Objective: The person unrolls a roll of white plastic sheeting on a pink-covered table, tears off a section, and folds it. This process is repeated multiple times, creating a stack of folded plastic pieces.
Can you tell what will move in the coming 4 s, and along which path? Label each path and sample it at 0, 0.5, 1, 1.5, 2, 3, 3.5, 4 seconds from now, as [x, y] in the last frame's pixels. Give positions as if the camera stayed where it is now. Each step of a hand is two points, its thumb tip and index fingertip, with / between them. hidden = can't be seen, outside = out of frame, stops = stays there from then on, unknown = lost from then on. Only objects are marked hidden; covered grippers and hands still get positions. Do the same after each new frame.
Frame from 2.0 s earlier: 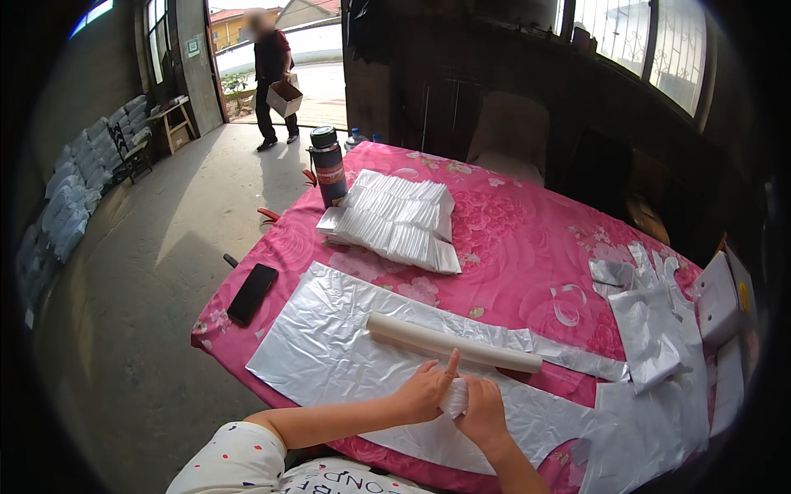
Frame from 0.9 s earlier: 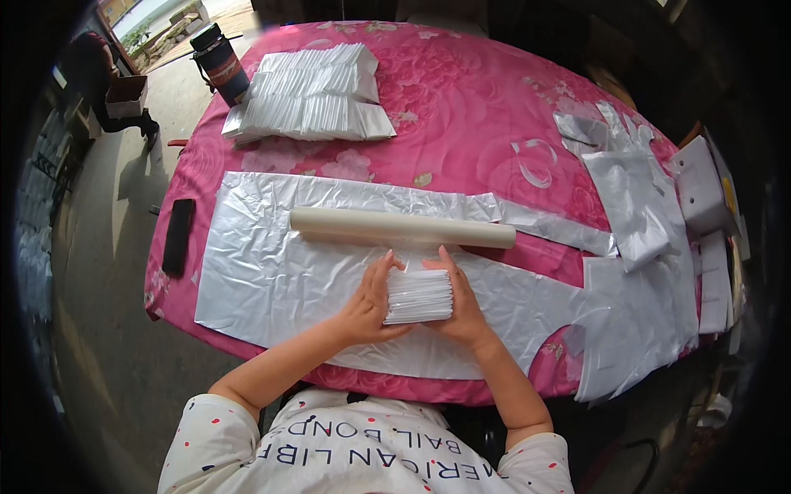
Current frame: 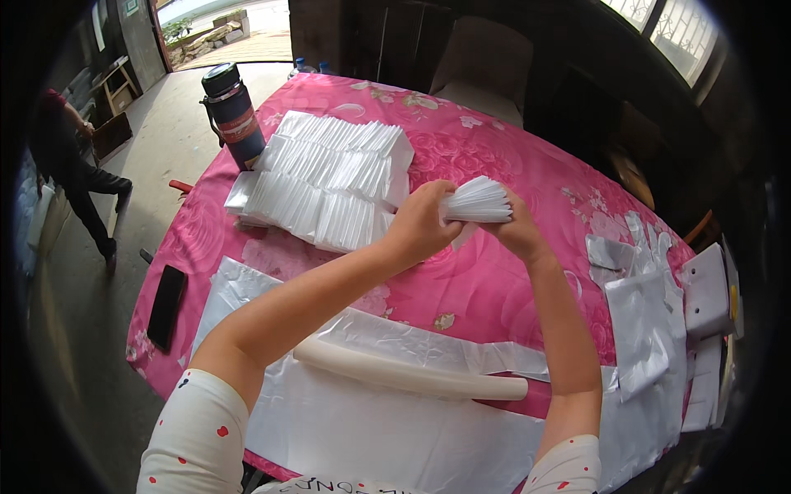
small bundle of folded white plastic pieces: [477, 201] [422, 147] [413, 149] [414, 153] stops
left hand: [460, 222]/[453, 189] [433, 170]/[411, 162] [413, 206]/[414, 176] [403, 226]/[391, 203] [392, 234]/[397, 201] [366, 270]/[380, 198] [358, 274]/[374, 220] [352, 289]/[373, 241]
right hand: [471, 220]/[473, 190] [430, 161]/[428, 143] [418, 180]/[434, 157] [404, 180]/[438, 152] [415, 219]/[439, 188] [384, 285]/[406, 242] [386, 261]/[402, 230] [406, 304]/[422, 268]

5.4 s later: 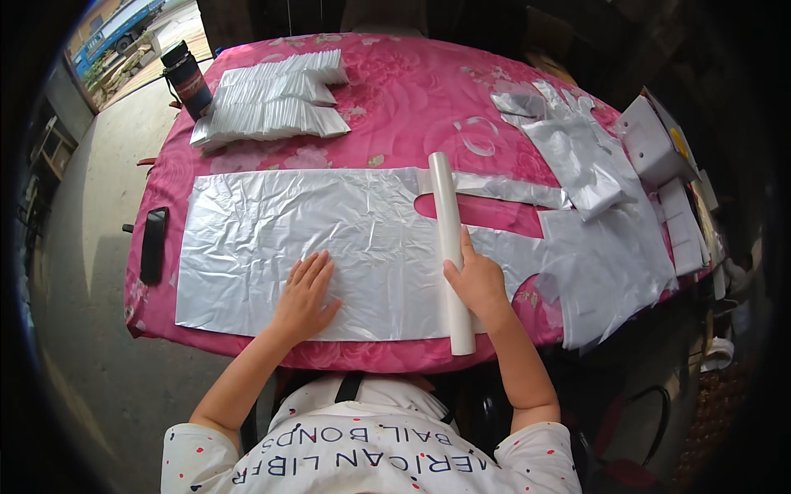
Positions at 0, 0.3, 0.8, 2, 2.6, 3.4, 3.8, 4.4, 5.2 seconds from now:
long cream-white roll tube: [452, 251] [498, 254] [382, 286] stops
flat white plastic sheet with cutouts: [349, 253] [349, 253] [349, 253] [353, 254] [344, 257] [358, 255] [357, 254] [332, 250] [343, 256]
left hand: [336, 301]/[331, 264] [334, 301]/[330, 264] [330, 291]/[329, 251] [316, 259]/[313, 223] [312, 261]/[311, 224] [302, 259]/[311, 226] [299, 259]/[312, 226] [327, 269]/[327, 239] [319, 277]/[325, 263]
right hand: [448, 264]/[469, 226] [490, 261]/[513, 229] [429, 271]/[441, 251] [438, 184]/[441, 175] [455, 198]/[458, 189] [553, 192]/[554, 182] [573, 190]/[574, 178] [348, 276]/[326, 241] [566, 173]/[561, 165]

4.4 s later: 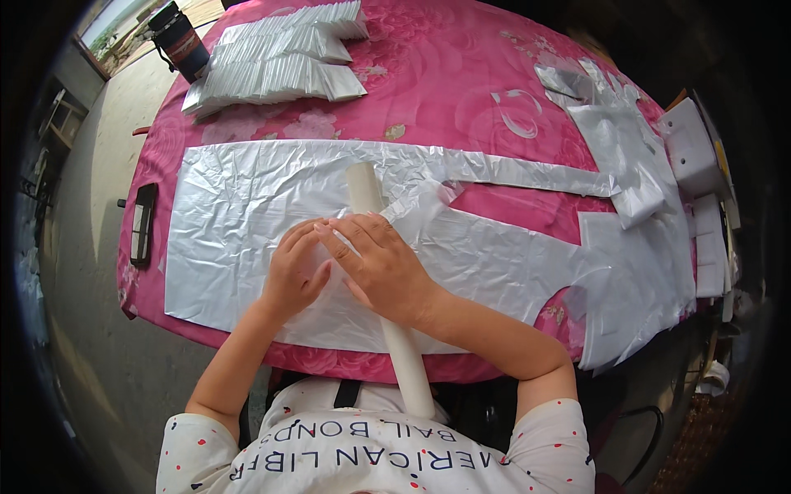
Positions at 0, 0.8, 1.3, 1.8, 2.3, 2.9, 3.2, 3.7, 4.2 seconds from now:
long cream-white roll tube: [388, 291] [388, 291] [388, 291] [388, 291] [388, 291] [388, 291] [388, 291] [388, 291] [397, 277]
flat white plastic sheet with cutouts: [334, 241] [348, 245] [349, 248] [321, 257] [353, 243] stops
left hand: [327, 262]/[328, 228] [318, 271]/[324, 255] [297, 264]/[303, 241] [233, 243]/[211, 211] [230, 245]/[209, 215] unknown
right hand: [351, 275]/[324, 235] [610, 169]/[605, 158] [606, 206]/[603, 203] [542, 218]/[558, 233] [533, 206]/[552, 219] [556, 226]/[578, 234] [583, 258]/[595, 251] [579, 243]/[587, 227] [392, 302]/[410, 242]

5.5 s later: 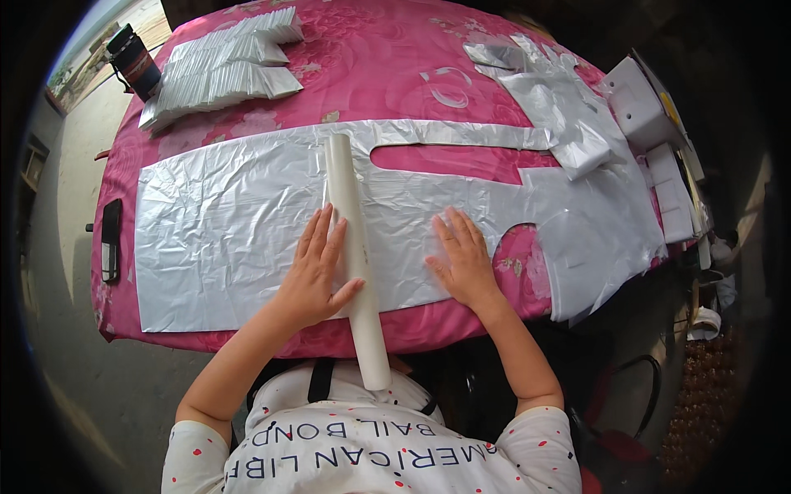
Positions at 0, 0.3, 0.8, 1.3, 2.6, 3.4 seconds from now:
long cream-white roll tube: [356, 262] [360, 261] [366, 261] [371, 259] [370, 260] [379, 260]
right hand: [428, 256]/[440, 218] [528, 237]/[538, 211] [472, 249]/[477, 213] [546, 223]/[551, 210] [389, 335]/[410, 316] [380, 351]/[401, 342]

